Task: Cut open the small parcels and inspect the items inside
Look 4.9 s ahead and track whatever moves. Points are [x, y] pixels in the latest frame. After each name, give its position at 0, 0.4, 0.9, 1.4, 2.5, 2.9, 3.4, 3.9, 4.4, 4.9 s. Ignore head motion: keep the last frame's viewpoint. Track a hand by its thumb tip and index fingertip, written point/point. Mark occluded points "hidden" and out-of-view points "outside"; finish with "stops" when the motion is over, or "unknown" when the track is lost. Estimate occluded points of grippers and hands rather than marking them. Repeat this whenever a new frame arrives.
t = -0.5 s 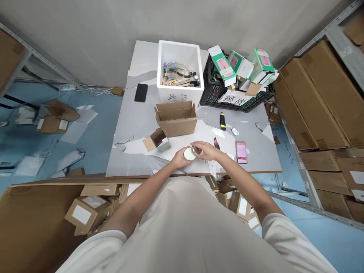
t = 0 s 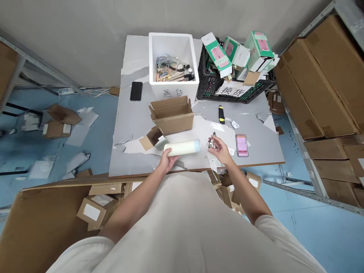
cream bottle with pale blue collar: [182, 148] [183, 147] [183, 154] [191, 137] [192, 132] [193, 134] [191, 135] [193, 135] [195, 140] [192, 135]
silver bottle lid with loop: [212, 142] [194, 142] [189, 143] [201, 112] [200, 104] [195, 107] [196, 104] [197, 109] [196, 111] [196, 106]
left hand: [172, 148]/[172, 146] [174, 147]/[178, 145] [176, 153]/[188, 157] [179, 150]/[185, 142] [176, 151]/[189, 148] [185, 158]/[186, 146] [178, 156]/[182, 148] [188, 158]/[183, 147] [185, 151]/[189, 151] [180, 152]/[185, 148]
right hand: [208, 150]/[210, 136] [197, 152]/[188, 135] [189, 153]/[181, 137] [202, 121]/[194, 108] [205, 116]/[195, 100] [198, 115]/[193, 106] [210, 116]/[199, 103] [202, 113]/[202, 110] [202, 118]/[196, 109] [207, 113]/[197, 106]

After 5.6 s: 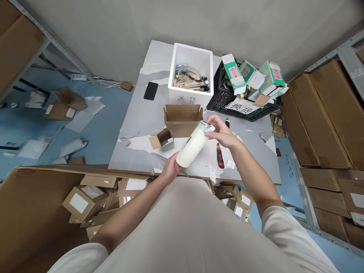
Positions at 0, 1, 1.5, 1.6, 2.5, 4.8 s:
cream bottle with pale blue collar: [193, 146] [166, 136] [166, 145] [165, 145] hidden hidden
silver bottle lid with loop: [205, 126] [174, 125] [165, 143] [164, 143] hidden hidden
small pale green product box: [165, 139] [164, 142] [165, 147] [164, 147] [167, 141] [263, 65]
left hand: [176, 153]/[184, 151] [172, 150]/[161, 131] [168, 151]/[161, 136] [169, 151]/[162, 136] [168, 150]/[165, 143] [173, 129]/[163, 117]
right hand: [207, 135]/[209, 123] [172, 135]/[169, 119] [168, 148]/[166, 140] [167, 149]/[165, 140] [171, 142]/[172, 134] [266, 75]/[285, 64]

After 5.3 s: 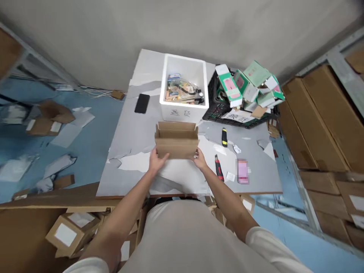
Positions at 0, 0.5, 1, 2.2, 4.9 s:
open brown shipping box: [177, 141] [207, 182] [264, 261] hidden hidden
right hand: [190, 156]/[193, 147] [214, 212]/[221, 194] outside [238, 178]/[243, 174] [65, 259]/[73, 219]

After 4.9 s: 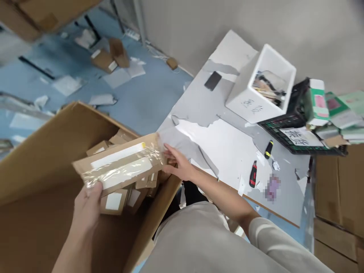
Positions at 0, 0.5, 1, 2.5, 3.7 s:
taped brown parcel with white labels: [121, 164] [219, 139] [223, 125] [235, 118] [235, 118]
right hand: [161, 170]/[163, 144] [251, 138]/[245, 132] [249, 133]/[246, 132] [154, 176]/[152, 169] [152, 156]/[149, 155]

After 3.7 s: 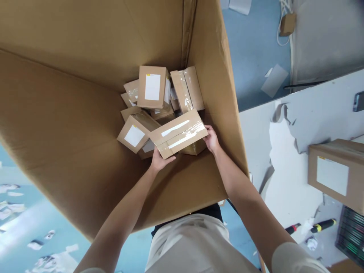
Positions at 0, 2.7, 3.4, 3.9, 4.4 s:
brown parcel with two white strips: [179, 133] [265, 106] [295, 108] [313, 130] [313, 130]
left hand: [175, 157]/[163, 142] [297, 168]/[297, 144] [274, 172]/[272, 156] [161, 160]/[157, 156] [118, 143]/[130, 140]
right hand: [206, 132]/[203, 128] outside outside [198, 150]/[198, 134] [144, 135]/[152, 122]

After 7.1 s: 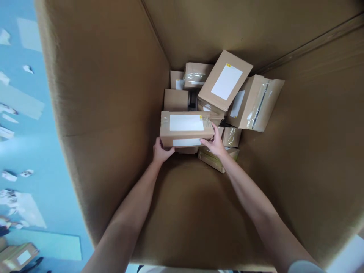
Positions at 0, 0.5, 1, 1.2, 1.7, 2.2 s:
brown parcel with white label: [187, 127] [174, 124] stops
brown parcel with white label: [226, 81] [226, 81] [225, 80] [223, 80] [218, 80] [221, 81]
left hand: [174, 147]/[165, 138] [168, 135]/[159, 133] [224, 103]/[217, 102] [224, 96]/[215, 97] [208, 101]/[206, 99] [207, 103]/[206, 102]
right hand: [199, 139]/[210, 121] [190, 125]/[193, 111] [229, 88]/[235, 84] [235, 81]/[243, 75] [233, 66]/[241, 63] [235, 80]/[246, 66]

